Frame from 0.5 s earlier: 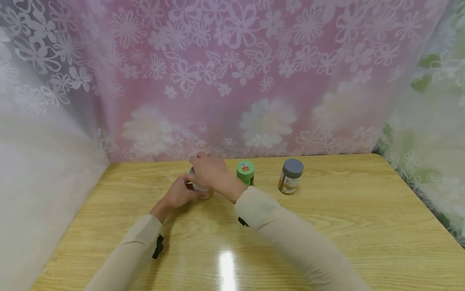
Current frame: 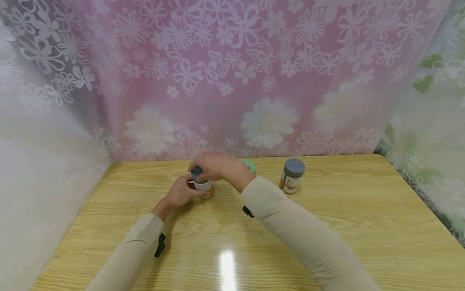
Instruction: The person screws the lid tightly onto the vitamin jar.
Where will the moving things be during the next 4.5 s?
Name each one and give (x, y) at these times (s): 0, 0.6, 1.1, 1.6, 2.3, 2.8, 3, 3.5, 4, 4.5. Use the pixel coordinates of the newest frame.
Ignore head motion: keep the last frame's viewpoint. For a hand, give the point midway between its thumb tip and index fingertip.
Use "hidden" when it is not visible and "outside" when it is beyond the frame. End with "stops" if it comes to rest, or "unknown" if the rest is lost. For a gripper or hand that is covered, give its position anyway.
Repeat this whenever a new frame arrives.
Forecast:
right hand: (198, 176) (199, 172) (194, 177) (196, 175) (193, 170) (198, 177) (198, 176) (196, 166) (199, 177) (198, 172)

